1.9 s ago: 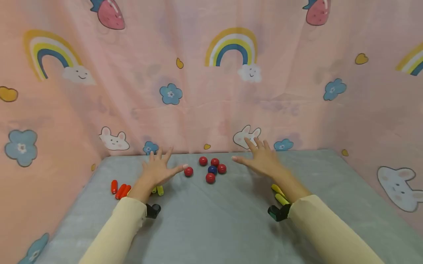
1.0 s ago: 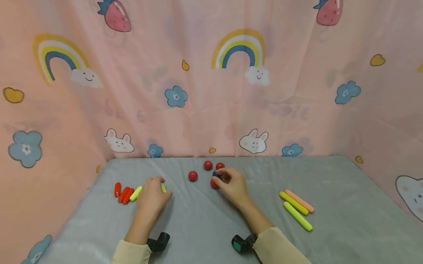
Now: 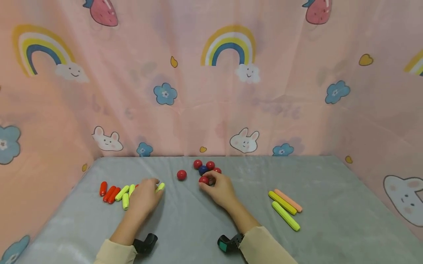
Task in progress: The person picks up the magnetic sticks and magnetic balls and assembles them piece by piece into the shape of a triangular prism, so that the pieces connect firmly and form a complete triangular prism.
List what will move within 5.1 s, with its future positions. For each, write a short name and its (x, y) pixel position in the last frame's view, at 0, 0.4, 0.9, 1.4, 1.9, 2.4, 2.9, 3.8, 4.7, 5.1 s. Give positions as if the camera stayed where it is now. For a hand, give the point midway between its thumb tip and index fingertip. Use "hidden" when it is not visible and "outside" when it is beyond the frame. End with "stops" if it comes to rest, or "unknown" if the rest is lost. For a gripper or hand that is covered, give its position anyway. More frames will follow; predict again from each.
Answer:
red magnetic ball: (204, 180) (213, 173) (213, 173) (217, 178) (219, 177) (221, 177) (224, 177) hidden (223, 191) (223, 190)
red magnetic ball: (182, 175) (182, 175) (182, 175) (182, 175) (181, 173) (180, 171) (197, 172) (204, 173) (214, 164) (215, 163)
short yellow-green magnetic stick: (161, 187) (202, 174) (206, 182) (200, 179) (210, 169) (212, 169) (210, 172) (211, 178) (218, 179) (219, 178)
left hand: (169, 186) (210, 176) (218, 181) (215, 178) (205, 175) (192, 168) (207, 169) (210, 167) unknown
right hand: (208, 179) (214, 171) (214, 171) (213, 177) (220, 169) (221, 167) (217, 172) (210, 174) (220, 165) (221, 164)

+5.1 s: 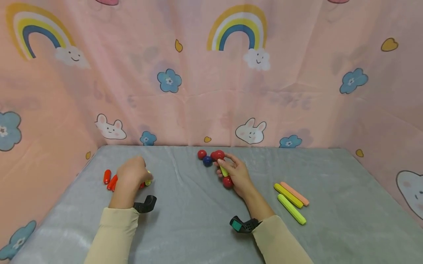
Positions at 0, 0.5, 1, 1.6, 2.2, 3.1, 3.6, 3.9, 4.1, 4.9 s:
red magnetic ball: (219, 155) (223, 152) (219, 157) (217, 159) (219, 159) (229, 153) (230, 153) (232, 152) (233, 152) (238, 156)
red magnetic ball: (213, 155) (213, 155) (213, 155) (213, 155) (213, 155) (213, 155) (213, 155) (222, 154) stops
short yellow-green magnetic stick: (149, 178) (157, 173) (201, 162) (209, 169) (212, 168) (218, 161) (218, 162) (221, 160) (221, 160) (225, 159)
left hand: (156, 173) (161, 174) (206, 165) (215, 171) (219, 171) (216, 167) (217, 161) (220, 165) stops
right hand: (226, 156) (230, 154) (226, 156) (224, 158) (221, 161) (229, 155) (229, 155) (233, 154) (234, 153) (231, 155)

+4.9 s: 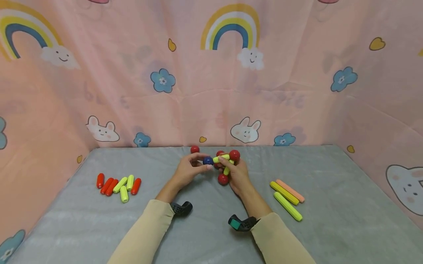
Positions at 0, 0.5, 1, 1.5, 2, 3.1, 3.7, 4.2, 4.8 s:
red magnetic ball: (223, 179) (218, 178) (203, 182) stops
red magnetic ball: (234, 155) (233, 159) (229, 180) (231, 185) stops
blue magnetic ball: (208, 161) (208, 155) (214, 157) stops
short yellow-green magnetic stick: (227, 169) (226, 169) (217, 181) stops
short yellow-green magnetic stick: (221, 158) (223, 157) (223, 170) stops
short red magnetic stick: (136, 186) (136, 186) (136, 186) (136, 186) (139, 181) (159, 180) (207, 168) (211, 171) (211, 171)
left hand: (216, 162) (216, 153) (220, 156) (197, 152) (146, 184) (171, 175) (215, 167) (219, 174) (219, 175)

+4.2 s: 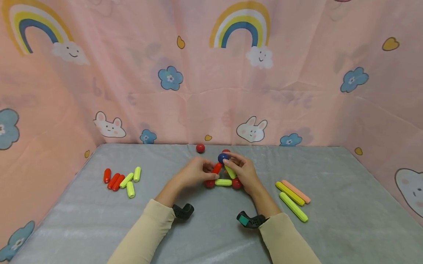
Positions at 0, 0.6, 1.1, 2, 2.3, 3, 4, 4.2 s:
red magnetic ball: (210, 183) (209, 183) (210, 181) (206, 187) (206, 189) stops
red magnetic ball: (237, 184) (236, 185) (238, 184) (235, 188) (235, 189) (234, 190) stops
blue magnetic ball: (223, 158) (223, 158) (225, 157) (220, 163) (218, 164) (215, 168) stops
short yellow-green magnetic stick: (223, 183) (223, 182) (224, 182) (221, 187) (221, 188) stops
short yellow-green magnetic stick: (230, 172) (229, 171) (232, 171) (227, 175) (226, 176) (224, 178) (225, 182) (225, 183)
short red magnetic stick: (217, 169) (217, 169) (218, 169) (214, 175) (213, 177) (211, 181) stops
right hand: (230, 157) (230, 157) (232, 156) (227, 161) (225, 162) (224, 163) (220, 169) (222, 170)

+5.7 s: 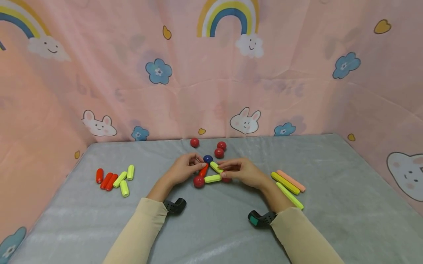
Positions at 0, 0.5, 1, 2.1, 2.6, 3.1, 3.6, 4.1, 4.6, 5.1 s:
short yellow-green magnetic stick: (124, 188) (124, 188) (124, 188) (124, 188) (124, 188) (114, 183) (115, 174) (167, 160) (194, 167) (197, 172)
left hand: (211, 164) (211, 164) (210, 164) (147, 173) (130, 179) (124, 181) (129, 173) (179, 162) (205, 167) (208, 175)

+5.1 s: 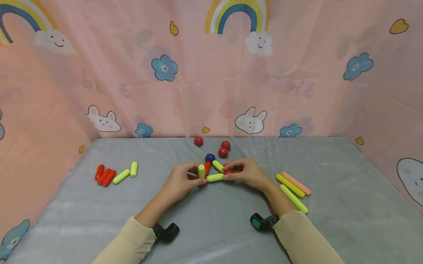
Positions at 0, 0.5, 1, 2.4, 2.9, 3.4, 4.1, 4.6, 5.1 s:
red magnetic ball: (223, 153) (223, 153) (223, 153) (229, 158) (216, 150) (201, 164) (202, 162) (201, 162) (204, 164)
right hand: (228, 173) (228, 170) (232, 157) (232, 156) (223, 148) (206, 162) (206, 163) (205, 172) (207, 176)

